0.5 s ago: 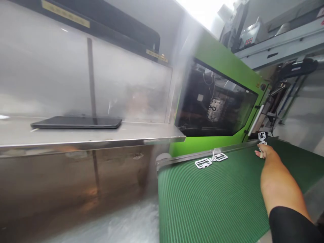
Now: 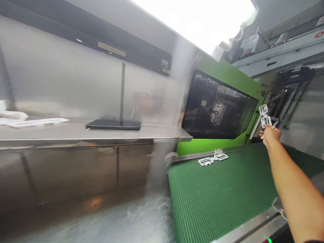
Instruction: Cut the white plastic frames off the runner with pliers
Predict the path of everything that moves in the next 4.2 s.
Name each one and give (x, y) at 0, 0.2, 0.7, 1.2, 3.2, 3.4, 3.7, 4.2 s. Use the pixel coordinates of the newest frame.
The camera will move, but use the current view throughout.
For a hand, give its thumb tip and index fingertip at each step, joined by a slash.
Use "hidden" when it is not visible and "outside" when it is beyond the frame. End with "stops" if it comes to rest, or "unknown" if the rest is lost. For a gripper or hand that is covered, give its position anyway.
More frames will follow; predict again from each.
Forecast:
cutting pliers with cream handles: (274, 126) (262, 145) hidden outside hidden outside outside outside
white plastic frame: (263, 109) (263, 86) hidden outside outside outside outside outside
white plastic frame: (266, 122) (275, 112) outside outside outside outside outside outside
wavy white plastic runner: (265, 115) (269, 99) outside outside outside outside outside outside
right hand: (262, 119)/(262, 123) (275, 119)/(272, 120) unknown

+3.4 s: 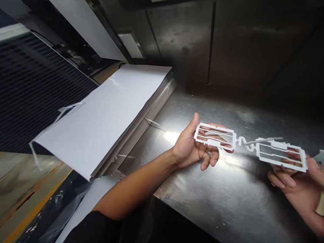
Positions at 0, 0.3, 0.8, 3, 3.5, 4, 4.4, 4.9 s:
cutting pliers with cream handles: (319, 169) (322, 166) (323, 171) hidden hidden outside outside (263, 173)
white plastic frame: (215, 137) (213, 135) (209, 134) (212, 133) (210, 133) (213, 134) (219, 149) (227, 154)
white plastic frame: (281, 155) (280, 155) (278, 157) (267, 155) (267, 154) (274, 150) (289, 154) (305, 154)
wavy white plastic runner: (247, 144) (243, 142) (237, 142) (238, 142) (237, 142) (238, 140) (249, 151) (260, 153)
left hand: (196, 114)/(231, 131) (196, 115)/(228, 130) (196, 117)/(222, 131) (197, 115)/(221, 124) (197, 113)/(222, 124) (208, 130)/(217, 123) (235, 147)/(229, 143) (239, 148)/(235, 146)
right hand: (301, 153)/(286, 161) (298, 156)/(289, 163) (309, 160)/(282, 152) unknown

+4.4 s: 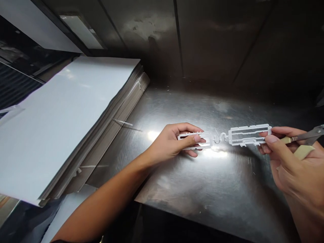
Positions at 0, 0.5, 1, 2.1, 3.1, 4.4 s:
cutting pliers with cream handles: (304, 140) (232, 155) (227, 156) (227, 157) (208, 170) (257, 149)
white plastic frame: (194, 140) (198, 144) (201, 146) (202, 149) (183, 173) (182, 171)
white plastic frame: (250, 135) (257, 133) (257, 137) (257, 141) (219, 142) (208, 140)
wavy white plastic runner: (220, 138) (226, 138) (227, 141) (229, 144) hidden (236, 141)
left hand: (205, 136)/(203, 134) (207, 137)/(206, 135) (209, 142)/(209, 138) (212, 145)/(212, 140) (218, 148)/(211, 149) (211, 142)/(203, 139)
right hand: (265, 133)/(275, 127) (229, 159)/(221, 156) (223, 159)/(219, 163) (223, 159)/(223, 170) (203, 178)/(212, 176) (238, 148)/(243, 137)

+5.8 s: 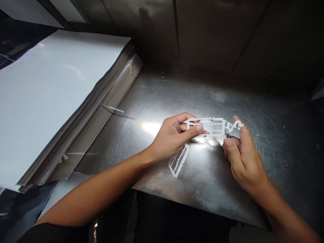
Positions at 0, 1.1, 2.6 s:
cutting pliers with cream handles: (229, 138) (223, 139) (217, 142)
white plastic frame: (179, 161) (150, 145) (152, 152)
white plastic frame: (206, 127) (172, 103) (188, 107)
wavy white plastic runner: (234, 126) (228, 131) (221, 135)
left hand: (208, 126)/(201, 128) (183, 111)/(200, 109) (185, 114)/(171, 132)
right hand: (226, 139)/(233, 118) (220, 146)/(223, 128) (214, 148)/(216, 142)

